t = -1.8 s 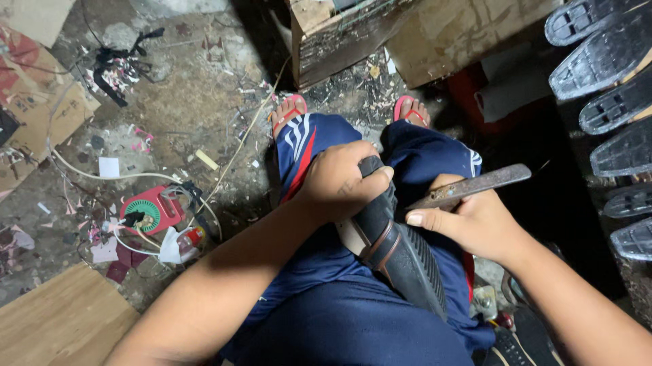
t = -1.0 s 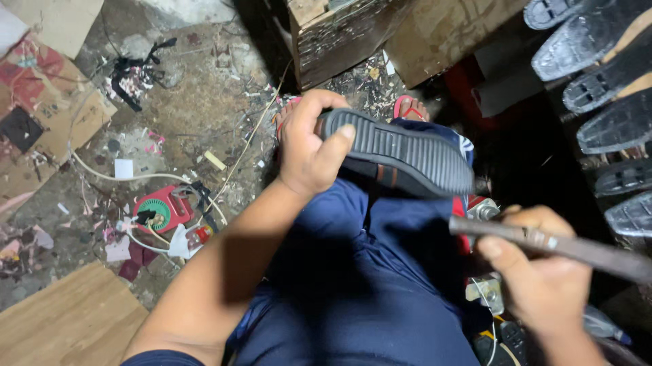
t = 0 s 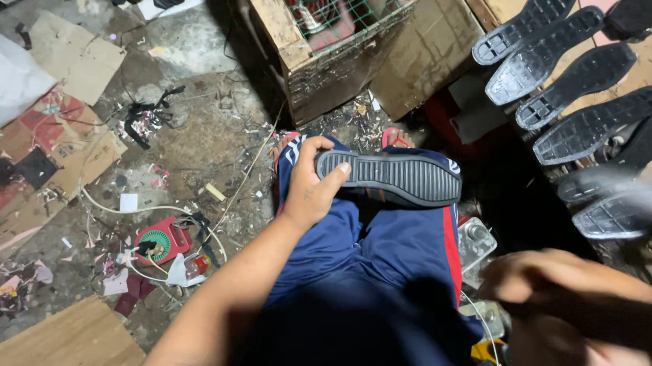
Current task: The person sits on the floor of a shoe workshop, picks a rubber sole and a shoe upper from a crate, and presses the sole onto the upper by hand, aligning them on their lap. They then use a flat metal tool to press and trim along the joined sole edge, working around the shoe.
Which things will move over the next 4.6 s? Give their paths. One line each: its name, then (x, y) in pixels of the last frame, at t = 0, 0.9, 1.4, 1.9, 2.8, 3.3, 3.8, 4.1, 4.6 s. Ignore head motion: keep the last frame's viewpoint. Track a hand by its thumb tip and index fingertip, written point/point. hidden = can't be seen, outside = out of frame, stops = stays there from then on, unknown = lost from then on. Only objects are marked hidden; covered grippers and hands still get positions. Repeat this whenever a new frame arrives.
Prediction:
black shoe with ribbed sole: (389, 178) (387, 180) (390, 184) (394, 177) (393, 187) (395, 189) (395, 187) stops
cobbler's hammer with wooden handle: (606, 290) (627, 237) (596, 338) (462, 198) (452, 216) (475, 223) (528, 238) (488, 243) (619, 295)
left hand: (344, 170)/(332, 149) (344, 173)/(329, 145) (344, 174)/(335, 147) (371, 172)/(376, 156) (387, 202)/(409, 148) (380, 203)/(409, 160) (376, 210)/(407, 159) stops
right hand: (469, 271)/(467, 250) (514, 291)/(508, 264) (471, 281)/(472, 263) (462, 260)/(462, 249) (441, 251)/(447, 245) (467, 255)/(472, 254) (497, 283)/(499, 283) (478, 281)/(486, 282) (485, 286)/(487, 280)

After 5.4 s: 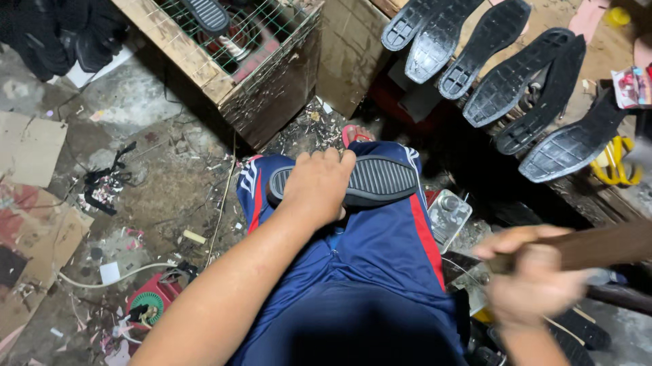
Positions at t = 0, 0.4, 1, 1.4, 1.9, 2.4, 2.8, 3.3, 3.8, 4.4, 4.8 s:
black shoe with ribbed sole: (346, 182) (346, 183) (343, 181) (342, 180) (345, 177) (345, 179) (344, 178) (343, 180) (343, 185) (313, 238) (309, 237)
cobbler's hammer with wooden handle: (591, 247) (447, 205) (577, 222) (534, 229) (359, 201) (366, 195) (372, 204) (378, 182) (394, 193) (392, 199) (356, 172)
left hand: (335, 207)/(347, 160) (341, 209)/(347, 155) (300, 180)/(286, 168) (298, 178)/(286, 168) (301, 177)/(286, 167) (311, 197)/(292, 164) (309, 200)/(292, 165) (309, 203)/(293, 168) (313, 212)/(293, 167) (295, 188)/(293, 171) (294, 193)/(293, 177)
right hand: (504, 244)/(500, 228) (446, 241)/(451, 237) (454, 244)/(447, 230) (408, 236)/(410, 218) (367, 234)/(382, 218) (377, 235)/(387, 216) (387, 237)/(402, 237) (388, 227)/(403, 216) (388, 247)/(397, 243) (369, 218)/(371, 210) (331, 194)/(340, 191)

